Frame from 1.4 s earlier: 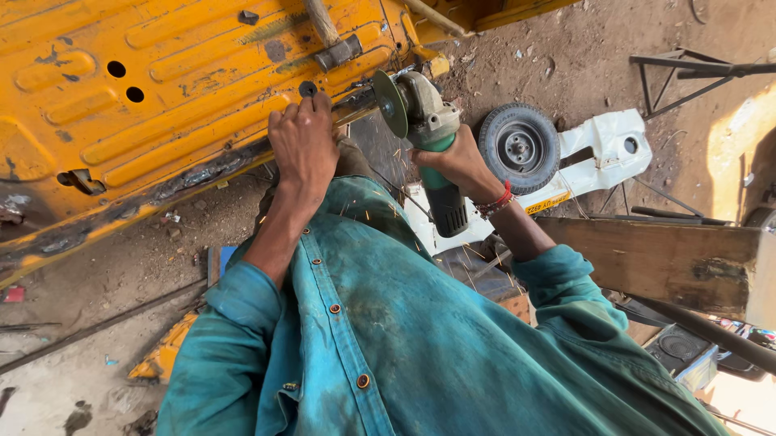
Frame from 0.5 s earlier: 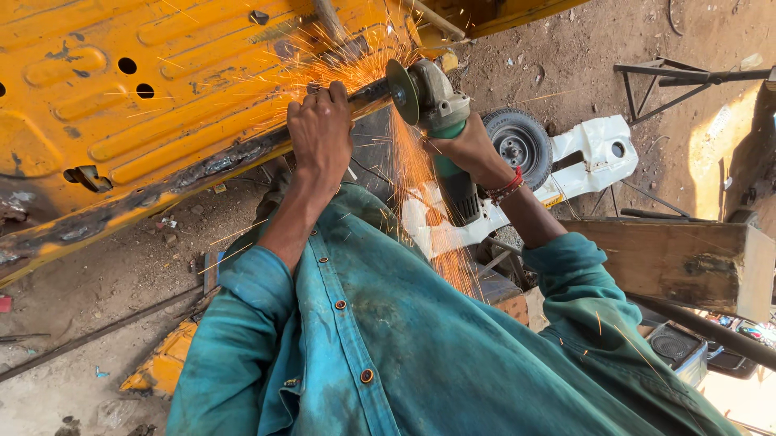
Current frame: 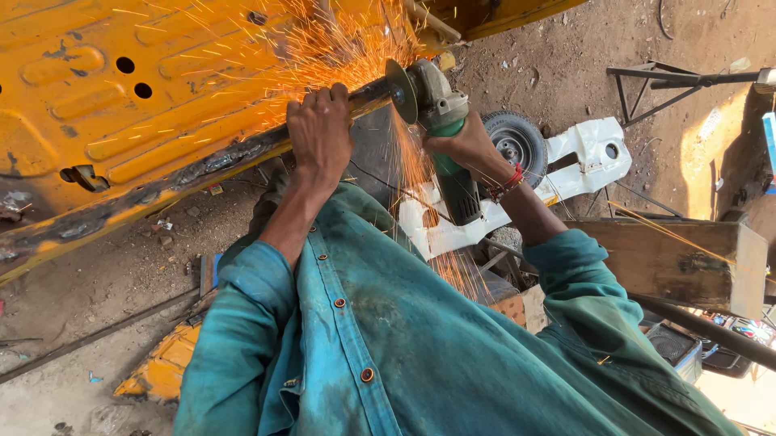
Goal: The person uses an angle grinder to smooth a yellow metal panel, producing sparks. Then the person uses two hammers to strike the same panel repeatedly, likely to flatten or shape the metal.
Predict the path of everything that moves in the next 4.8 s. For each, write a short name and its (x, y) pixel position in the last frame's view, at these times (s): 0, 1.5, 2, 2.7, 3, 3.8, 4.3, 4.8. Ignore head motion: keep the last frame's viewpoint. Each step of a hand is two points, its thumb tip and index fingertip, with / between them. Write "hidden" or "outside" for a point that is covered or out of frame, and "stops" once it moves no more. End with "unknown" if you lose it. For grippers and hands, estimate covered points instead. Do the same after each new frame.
green angle grinder: (445, 128) (445, 101) (453, 66) (449, 71) (438, 60) (448, 70) (456, 77) (458, 60)
left hand: (346, 121)/(337, 102) (333, 115)/(334, 106) (335, 120)/(339, 111) (343, 131)/(346, 125) (345, 132)/(347, 120) (347, 137)/(346, 122) (350, 137)/(347, 123) (344, 134)/(346, 121)
right hand: (425, 146)/(427, 125) (427, 122)/(427, 96) (432, 86)/(434, 73) (432, 94)/(438, 91) (419, 88)/(427, 85) (432, 92)/(441, 92) (447, 102)/(456, 102) (443, 88)/(449, 92)

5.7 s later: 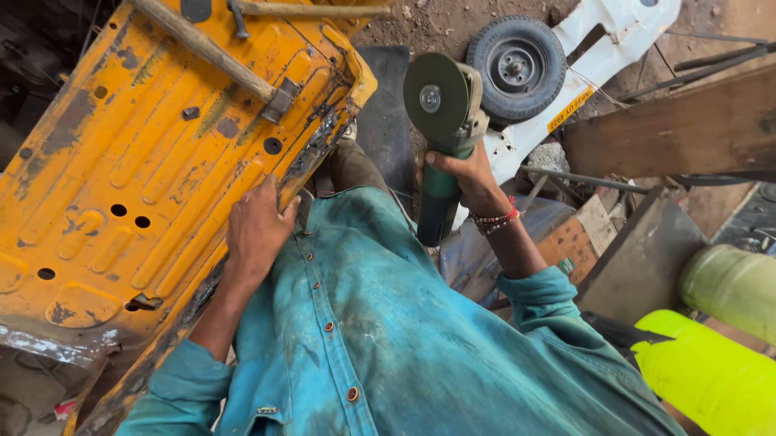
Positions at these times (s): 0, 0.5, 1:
green angle grinder: (450, 143) (474, 99) (460, 54)
right hand: (430, 157)/(429, 136) (455, 119)/(447, 94) (450, 76)/(430, 47)

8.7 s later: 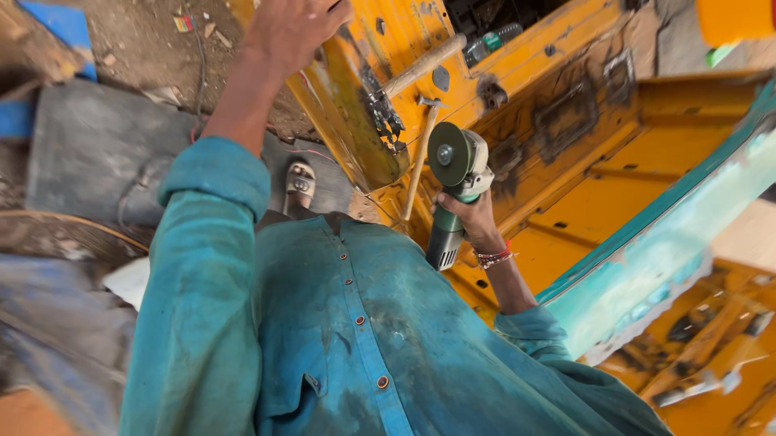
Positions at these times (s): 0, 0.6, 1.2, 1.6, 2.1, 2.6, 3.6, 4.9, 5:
green angle grinder: (460, 191) (451, 210) (415, 213) (381, 219) (353, 212) (357, 211) stops
left hand: (319, 20)/(329, 13) (304, 19)/(328, 6) (313, 45)/(330, 12) (315, 45)/(329, 14) (312, 52)/(325, 14) (312, 49)/(326, 14) stops
right hand: (438, 197)/(448, 177) (434, 208)/(443, 197) (401, 211)/(410, 201) (368, 206)/(379, 202) (340, 198)/(352, 197) (343, 195)/(361, 198) (343, 196)/(364, 199) (342, 194)/(359, 194) (342, 194)/(358, 194)

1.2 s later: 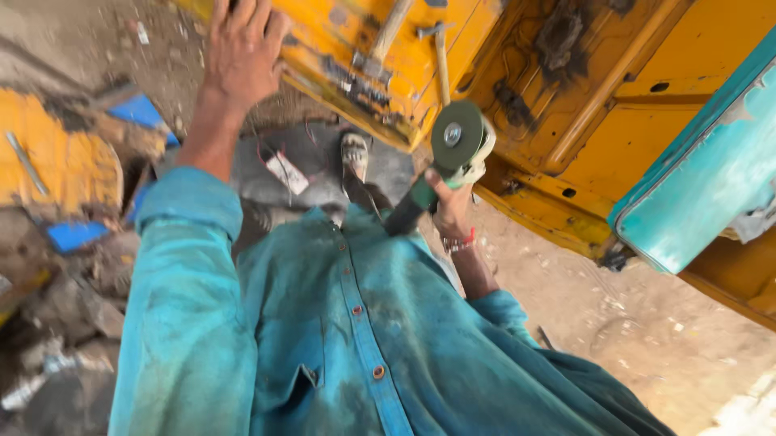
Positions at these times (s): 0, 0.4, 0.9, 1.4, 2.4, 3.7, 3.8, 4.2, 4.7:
green angle grinder: (444, 174) (413, 193) (388, 194) (392, 192) (395, 188) (393, 186) stops
right hand: (427, 179)/(436, 163) (395, 187)/(406, 177) (371, 186)/(383, 180) (373, 182)/(391, 178) (376, 182)/(396, 175) (375, 180)/(391, 172) stops

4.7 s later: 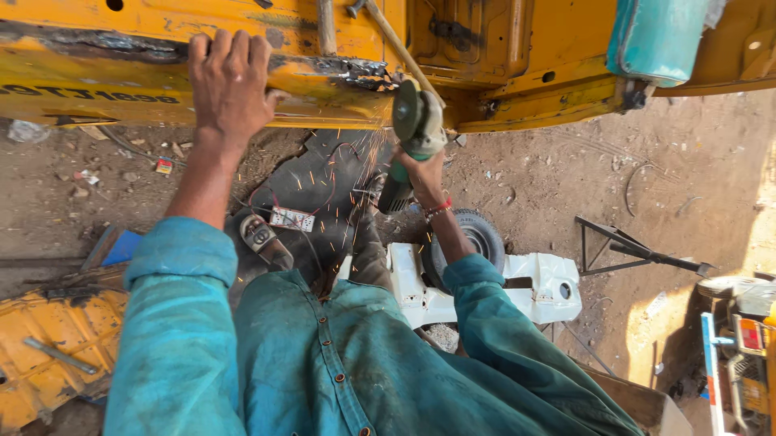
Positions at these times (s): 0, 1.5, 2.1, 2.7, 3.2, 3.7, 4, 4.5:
green angle grinder: (415, 149) (368, 146) (372, 140) (371, 143) (372, 143) (370, 145) (370, 151) (368, 152)
left hand: (276, 91)/(256, 54) (266, 86)/(261, 41) (257, 85)/(258, 42) (275, 90)/(259, 38) (266, 85)/(258, 39) stops
right hand: (397, 151)/(405, 138) (346, 148)/(353, 136) (348, 141)/(358, 130) (349, 145)/(364, 130) (350, 145)/(363, 130) (351, 148)/(364, 134) (349, 153)/(360, 141) (347, 154)/(357, 141)

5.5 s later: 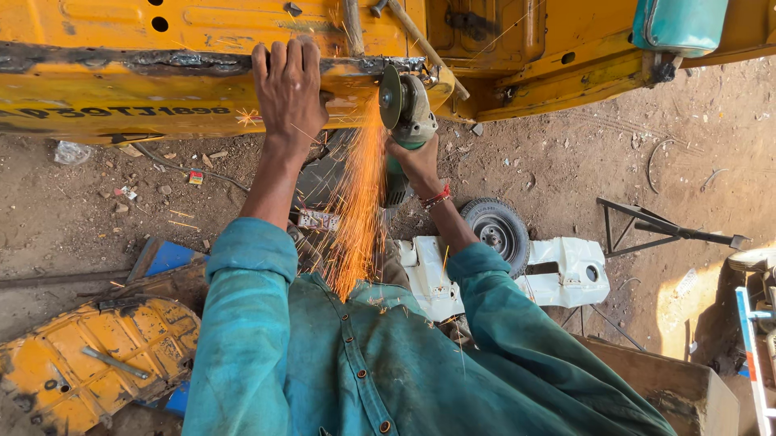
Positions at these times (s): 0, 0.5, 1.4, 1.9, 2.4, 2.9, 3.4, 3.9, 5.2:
green angle grinder: (407, 138) (408, 138) (406, 142) (404, 144) (401, 146) (424, 220) (475, 187) (467, 173) (461, 142)
left hand: (305, 90)/(306, 47) (303, 90)/(307, 53) (306, 92)/(308, 50) (304, 92)/(305, 48) (307, 89)/(306, 48) (327, 94)/(309, 48) (473, 243)/(438, 190) (509, 212)/(491, 180) (520, 176)/(499, 156)
right hand: (388, 140)/(403, 125) (389, 142)/(398, 126) (387, 146)/(395, 133) (384, 147)/(390, 134) (382, 148)/(389, 137) (406, 216)/(412, 205) (447, 182)/(459, 174) (458, 193)/(458, 160) (456, 160)/(456, 139)

